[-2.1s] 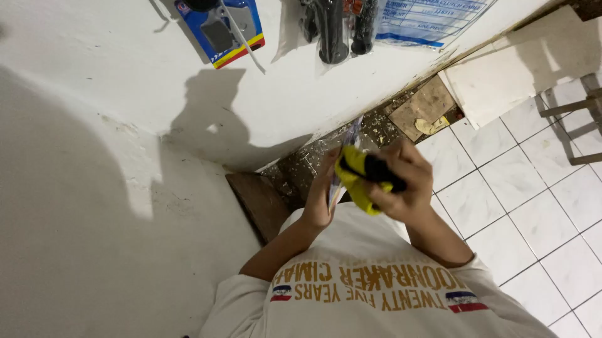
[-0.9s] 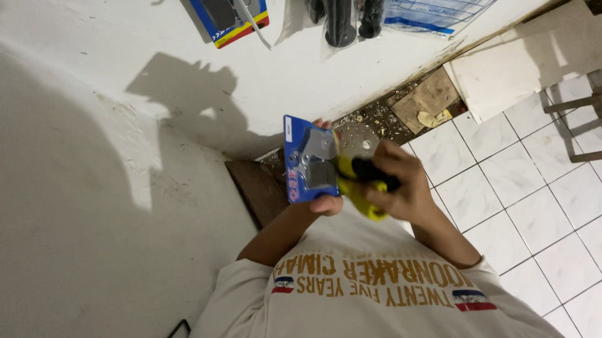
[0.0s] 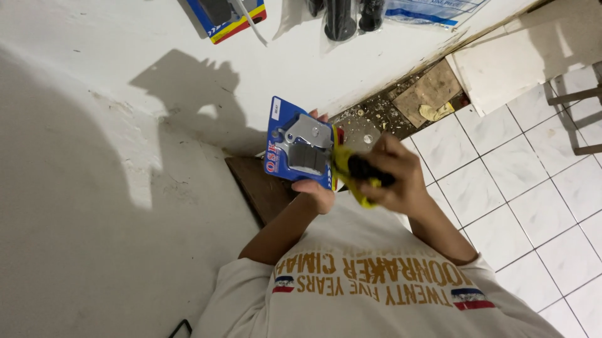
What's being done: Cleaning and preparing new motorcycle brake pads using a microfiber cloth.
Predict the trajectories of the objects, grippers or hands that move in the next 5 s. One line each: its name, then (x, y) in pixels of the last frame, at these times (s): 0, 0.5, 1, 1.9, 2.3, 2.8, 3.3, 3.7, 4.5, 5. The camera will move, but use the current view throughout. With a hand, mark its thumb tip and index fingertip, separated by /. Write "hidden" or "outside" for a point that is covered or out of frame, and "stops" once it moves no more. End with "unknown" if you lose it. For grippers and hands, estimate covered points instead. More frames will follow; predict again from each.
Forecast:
blue brake pad package: (302, 145) (301, 144) (300, 144) (307, 164) (307, 156) (301, 153) (300, 146) (297, 147) (298, 146) (304, 146)
yellow and black microfiber cloth: (358, 173) (356, 191) (357, 183) (363, 184) (360, 194) (362, 171) (359, 194) (366, 169) (370, 168) (367, 179)
left hand: (293, 191)/(300, 119) (282, 185)/(297, 117) (281, 187)/(298, 119) (313, 214)/(297, 134) (305, 207)/(305, 128) (286, 203)/(292, 123) (277, 190)/(298, 119) (270, 188)/(297, 117) (267, 180)/(314, 117) (272, 179)/(319, 118)
right hand: (358, 187)/(359, 158) (355, 203)/(353, 174) (357, 197)/(358, 174) (366, 198)/(365, 173) (362, 205)/(357, 180) (362, 184)/(365, 158) (358, 209)/(354, 180) (366, 182)/(368, 150) (370, 182)/(375, 153) (365, 194)/(370, 171)

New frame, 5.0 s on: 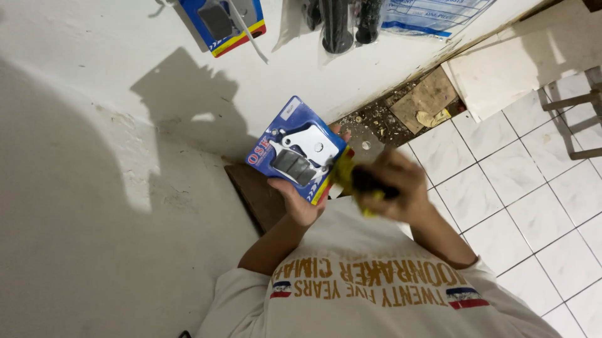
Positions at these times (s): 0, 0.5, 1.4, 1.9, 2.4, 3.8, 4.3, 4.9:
blue brake pad package: (299, 151) (308, 145) (332, 164) (328, 165) (334, 170) (346, 181) stops
yellow and black microfiber cloth: (362, 182) (370, 167) (390, 166) (386, 192) (394, 187) (395, 177) (396, 173) (396, 167)
left hand: (268, 184)/(314, 123) (299, 164)/(310, 148) (327, 176)/(328, 175) (319, 171)/(324, 168) (322, 172)/(328, 169) (342, 194)/(340, 190) (344, 193)/(343, 190) (347, 192)/(346, 188)
right hand: (361, 196)/(364, 174) (370, 181)/(378, 151) (385, 184)/(393, 151) (391, 216)/(382, 182) (400, 210)/(393, 177) (399, 192)/(389, 166) (403, 192)/(393, 158) (403, 181)/(397, 149)

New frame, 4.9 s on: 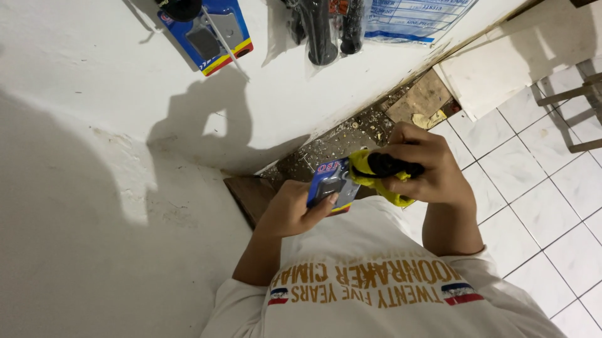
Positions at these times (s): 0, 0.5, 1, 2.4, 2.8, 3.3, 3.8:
blue brake pad package: (335, 185) (333, 184) (333, 184) (346, 156) (335, 176) (332, 170) (332, 165)
yellow and black microfiber cloth: (380, 172) (389, 174) (371, 177) (350, 187) (364, 171) (361, 174) (364, 163)
left hand: (335, 199)/(334, 194) (332, 200)/(329, 198) (339, 197)/(332, 189) (342, 191)/(333, 173) (342, 192)/(333, 178) (337, 185)/(329, 163) (336, 180)/(328, 160)
right hand: (387, 185)/(379, 154) (397, 189)/(384, 157) (375, 190)/(368, 163) (354, 200)/(354, 169) (369, 188)/(376, 171) (365, 187)/(366, 162) (369, 173)/(373, 147)

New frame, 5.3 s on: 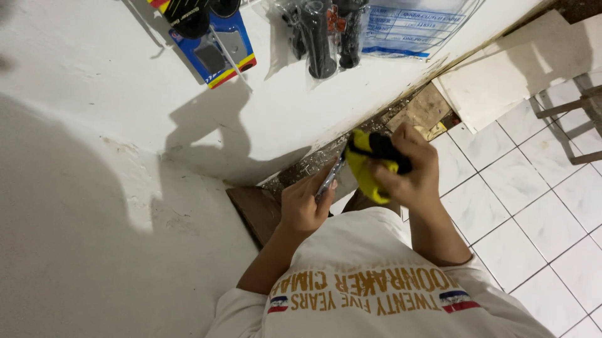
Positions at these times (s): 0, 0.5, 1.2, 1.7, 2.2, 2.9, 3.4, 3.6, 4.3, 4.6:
blue brake pad package: (333, 173) (336, 172) (331, 172) (332, 171) (339, 161) (331, 174) (346, 156) (330, 173) (342, 161) (334, 170)
yellow and black microfiber cloth: (371, 161) (376, 160) (359, 170) (362, 166) (348, 187) (361, 160) (344, 187) (353, 175) (351, 192) (357, 175)
left hand: (335, 183)/(332, 160) (335, 189)/(334, 174) (336, 188)/(332, 175) (338, 187)/(331, 174) (336, 192)/(330, 171) (338, 187)/(331, 177) (342, 193)/(334, 188) (339, 191)/(332, 182) (338, 191)/(330, 172) (337, 190)/(330, 175)
right hand: (376, 168)/(384, 150) (378, 168)/(384, 147) (360, 183)/(366, 152) (365, 178)/(375, 159) (345, 204)/(347, 172) (357, 169)/(372, 146) (341, 206)/(345, 173) (347, 189)/(354, 156) (352, 205)/(354, 176) (355, 191)/(362, 158)

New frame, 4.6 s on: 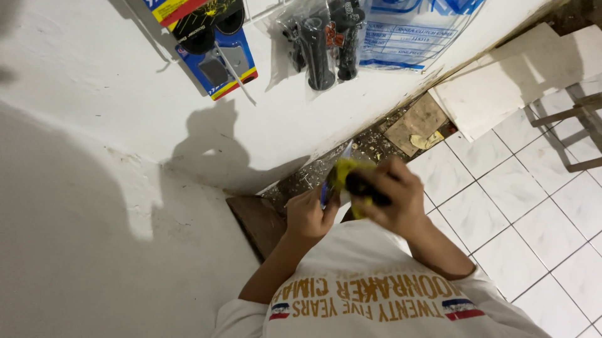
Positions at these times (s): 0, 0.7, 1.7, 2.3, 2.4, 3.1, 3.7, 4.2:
blue brake pad package: (333, 179) (333, 178) (330, 185) (329, 183) (323, 175) (322, 175) (330, 183) (324, 183)
yellow and black microfiber cloth: (356, 184) (369, 170) (367, 171) (363, 174) (358, 183) (353, 193) (362, 183) (350, 194)
left hand: (336, 199)/(329, 185) (330, 193)/(330, 168) (332, 195)/(330, 172) (333, 199)/(332, 192) (327, 196)/(329, 195) (320, 189)/(321, 190) (315, 192)/(317, 206) (294, 186)/(340, 169)
right hand: (354, 200)/(360, 168) (368, 178)/(378, 158) (368, 184)/(377, 154) (365, 187)/(374, 157) (357, 196)/(366, 169) (354, 208)/(355, 176) (367, 193)/(369, 165) (350, 211)/(352, 187)

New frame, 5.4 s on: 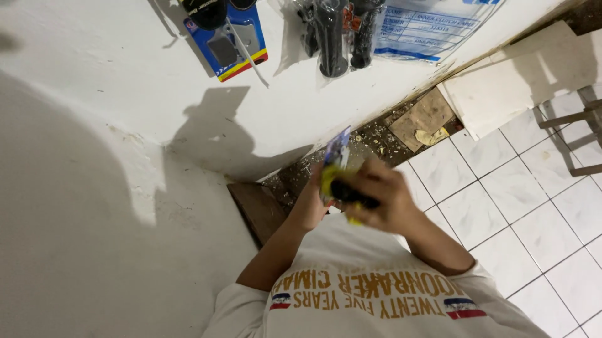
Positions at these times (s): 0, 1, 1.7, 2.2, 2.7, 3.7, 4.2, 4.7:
blue brake pad package: (335, 164) (312, 162) (302, 184) (298, 186) (298, 183) (300, 179) (293, 178) (288, 170)
yellow and black microfiber cloth: (346, 191) (348, 201) (351, 198) (349, 194) (349, 204) (349, 214) (352, 185) (342, 207)
left hand: (313, 166)/(343, 175) (288, 177)/(331, 145) (303, 228)/(299, 151) (302, 230)/(301, 151) (295, 228)/(297, 148) (292, 227)/(308, 148) (278, 222)/(295, 146) (265, 204)/(286, 141)
right hand: (341, 206)/(342, 175) (347, 215)/(345, 190) (354, 208)/(362, 191) (351, 207)/(347, 178) (348, 217)/(346, 188) (347, 224)/(350, 201) (343, 191)/(353, 173) (341, 218)/(341, 196)

